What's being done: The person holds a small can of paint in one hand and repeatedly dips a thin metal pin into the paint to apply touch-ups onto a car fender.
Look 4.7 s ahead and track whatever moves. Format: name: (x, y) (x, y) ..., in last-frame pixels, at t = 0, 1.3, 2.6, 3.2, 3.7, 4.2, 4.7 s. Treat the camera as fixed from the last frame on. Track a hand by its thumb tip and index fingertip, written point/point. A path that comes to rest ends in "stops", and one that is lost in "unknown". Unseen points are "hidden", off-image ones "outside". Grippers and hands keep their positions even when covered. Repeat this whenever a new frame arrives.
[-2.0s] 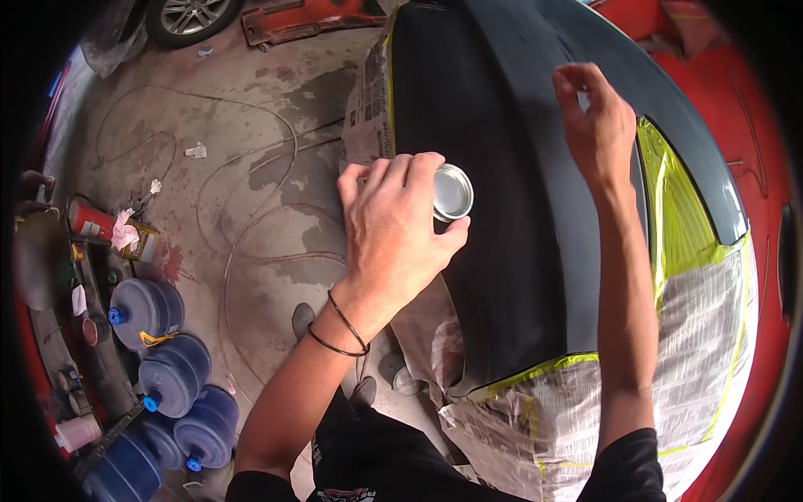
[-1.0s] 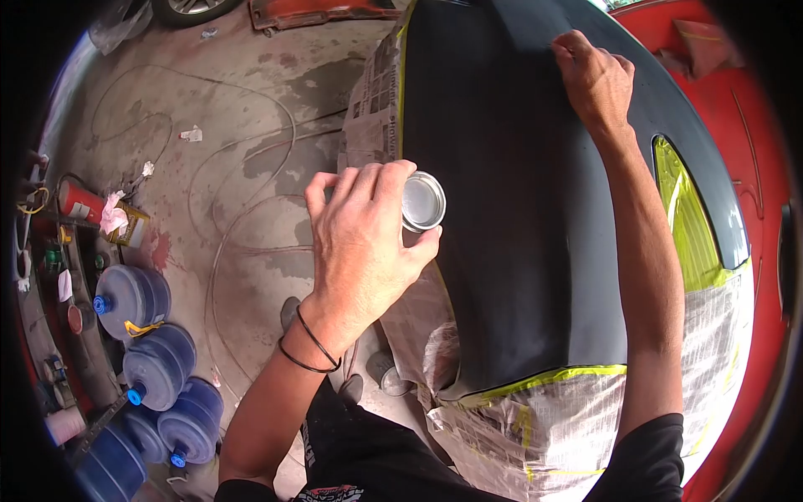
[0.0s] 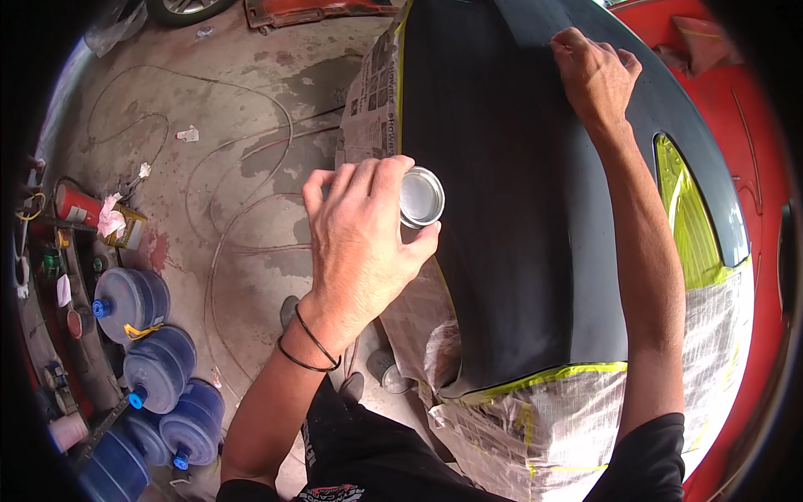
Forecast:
small metal paint can: (418, 198) (421, 204) (432, 259) (464, 442) (452, 470) outside outside
thin metal pin: hidden hidden hidden (479, 447) (460, 465) hidden hidden
left hand: (421, 223)/(409, 165) (423, 227)/(414, 170) (436, 279)/(423, 222) (472, 443)/(459, 437) (461, 468)/(447, 468) outside outside
right hand: (558, 46)/(561, 39) (560, 53)/(563, 48) (610, 154)/(613, 149) (477, 450)/(477, 445) (458, 466)/(457, 462) outside unknown

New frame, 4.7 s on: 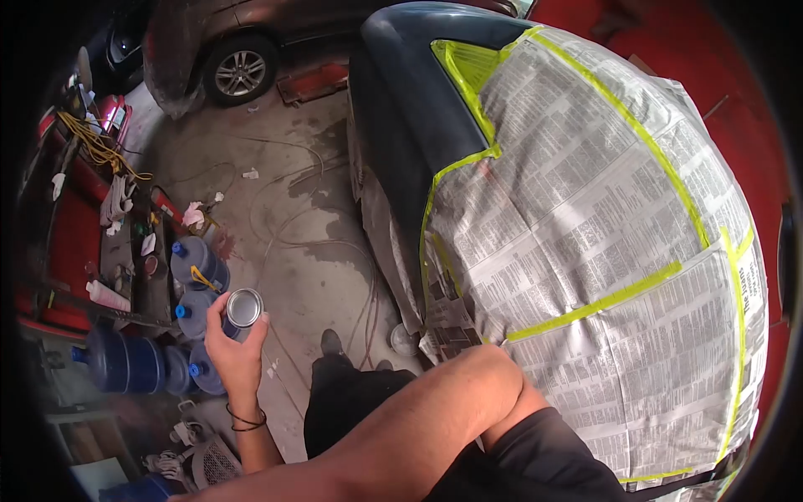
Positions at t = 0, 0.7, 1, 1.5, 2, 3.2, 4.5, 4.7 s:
small metal paint can: (242, 311) (283, 311) (299, 310) (325, 300) (285, 284) (326, 187) (337, 163) (337, 156)
thin metal pin: hidden (431, 410) (441, 419) (440, 411) (382, 407) (324, 324) (335, 282) (358, 233)
left hand: (262, 321)/(231, 298) (303, 318)/(269, 295) (324, 318)/(289, 294) (346, 312)/(317, 280) (298, 301)/(281, 265) (331, 200)/(326, 172) (342, 174)/(337, 153) (344, 167)/(336, 147)

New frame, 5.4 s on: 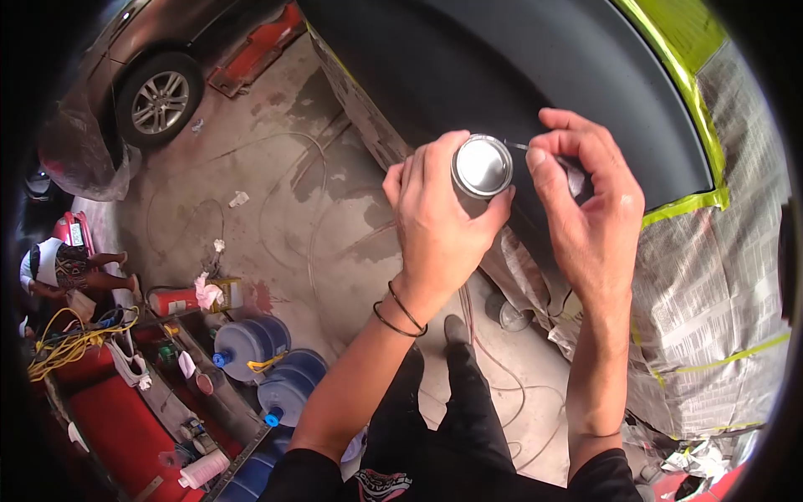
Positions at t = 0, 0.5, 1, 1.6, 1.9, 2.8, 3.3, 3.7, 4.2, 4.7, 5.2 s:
small metal paint can: (481, 169) (474, 173) (463, 189) (463, 193) (456, 197) (455, 241) (445, 256) (430, 253) (421, 245) stops
thin metal pin: (523, 148) (502, 165) (484, 181) (479, 184) (490, 183) (540, 52) (532, 49) stops
left hand: (500, 191)/(466, 135) (494, 189)/(454, 141) (480, 203)/(441, 163) (477, 209)/(441, 165) (477, 211)/(437, 168) (472, 257)/(435, 215) (462, 273)/(426, 228) (448, 269)/(411, 226) (439, 262)/(400, 217) stops
right hand: (540, 157)/(545, 147) (516, 168)/(521, 161) (497, 183)/(502, 173) (495, 187)/(500, 177) (500, 191)/(505, 180) (540, 58)/(548, 56) (532, 57)/(541, 49) (523, 52)/(533, 46) stops

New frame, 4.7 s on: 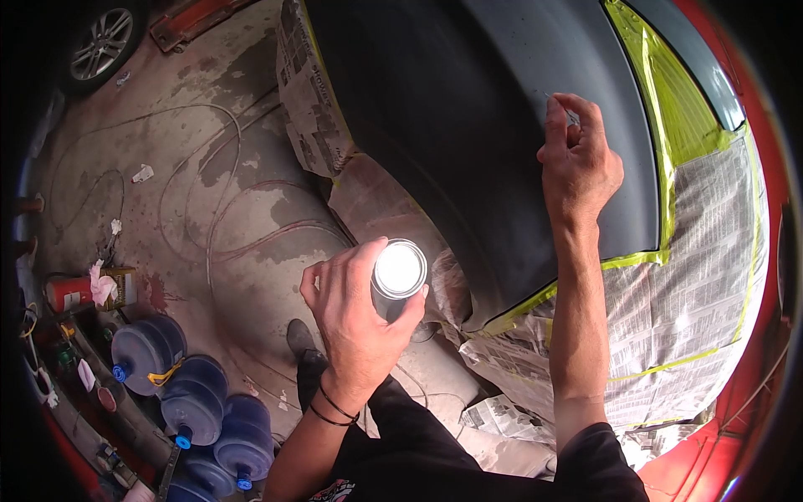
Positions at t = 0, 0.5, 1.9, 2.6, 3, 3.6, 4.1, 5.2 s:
small metal paint can: (398, 271) (393, 272) (385, 269) hidden hidden (393, 256) (393, 258) (480, 393)
thin metal pin: (556, 102) (556, 100) hidden (550, 76) (549, 75) (553, 76) hidden (494, 388)
left hand: (414, 292)/(384, 240) (409, 293)/(378, 241) (400, 290)/(366, 236) unknown
right hand: (550, 107)/(558, 101) (550, 106)/(558, 102) (563, 72)/(566, 66) (556, 81)/(563, 75) (556, 81)/(560, 75) (560, 82)/(564, 77) (562, 83)/(566, 77) (495, 389)/(497, 387)

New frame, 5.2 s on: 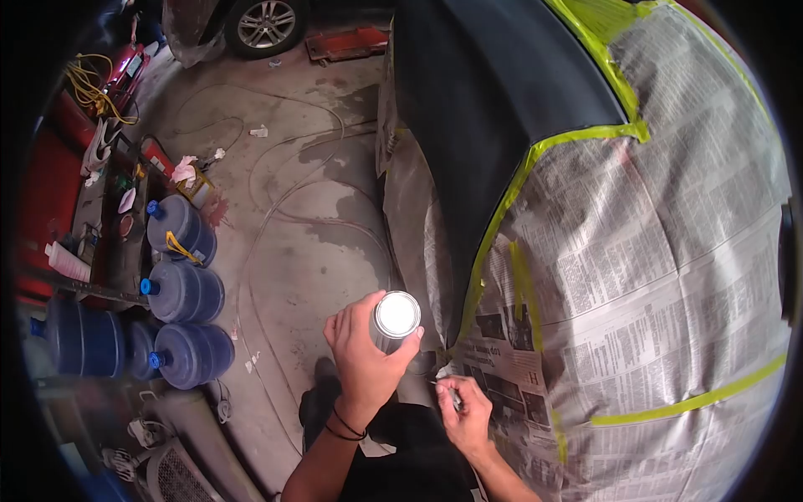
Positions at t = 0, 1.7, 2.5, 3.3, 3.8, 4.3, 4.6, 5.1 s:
small metal paint can: (395, 319) (283, 323) (224, 182) (348, 14) (343, 26) (355, 31) (338, 49) (339, 43)
thin metal pin: (438, 384) hidden hidden (358, 2) outside (440, 3) outside outside
left hand: (413, 332)/(382, 293) (296, 339)/(267, 309) (240, 218)/(222, 147) (350, 34)/outside (343, 43)/(353, 7) (354, 47)/(361, 16) (336, 63)/(348, 35) (334, 56)/(346, 30)
right hand: (439, 388)/(443, 385) (183, 486)/(195, 489) unknown

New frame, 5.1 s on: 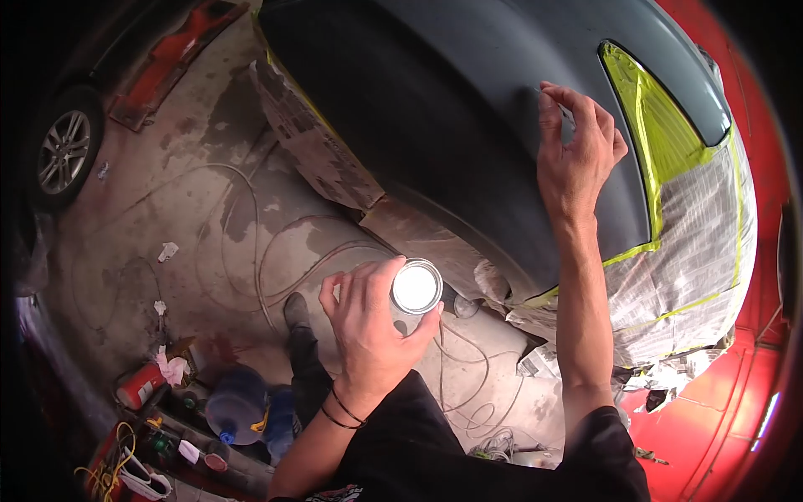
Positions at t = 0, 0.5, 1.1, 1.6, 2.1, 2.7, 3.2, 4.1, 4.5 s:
small metal paint can: (415, 287) (398, 279) (395, 270) (396, 267) (397, 266) (398, 266) (395, 267) (452, 275) (472, 288)
thin metal pin: (542, 89) (530, 84) (527, 83) (525, 83) (530, 92) (529, 93) (529, 93) hidden hidden
left hand: (430, 307)/(403, 259) (415, 299)/(384, 250) (409, 291)/(379, 241) (412, 289)/(379, 238) (412, 288)/(379, 236) (413, 287)/(381, 237) (411, 289)/(378, 237) (469, 283)/(437, 257) (489, 291)/(457, 276)
right hand: (541, 98)/(549, 91) (531, 90)/(540, 88) (528, 89)/(538, 87) (528, 89)/(537, 86) (533, 97)/(538, 93) (532, 98)/(537, 95) (533, 101)/(537, 97) (460, 390)/(462, 387) (471, 386)/(472, 383)

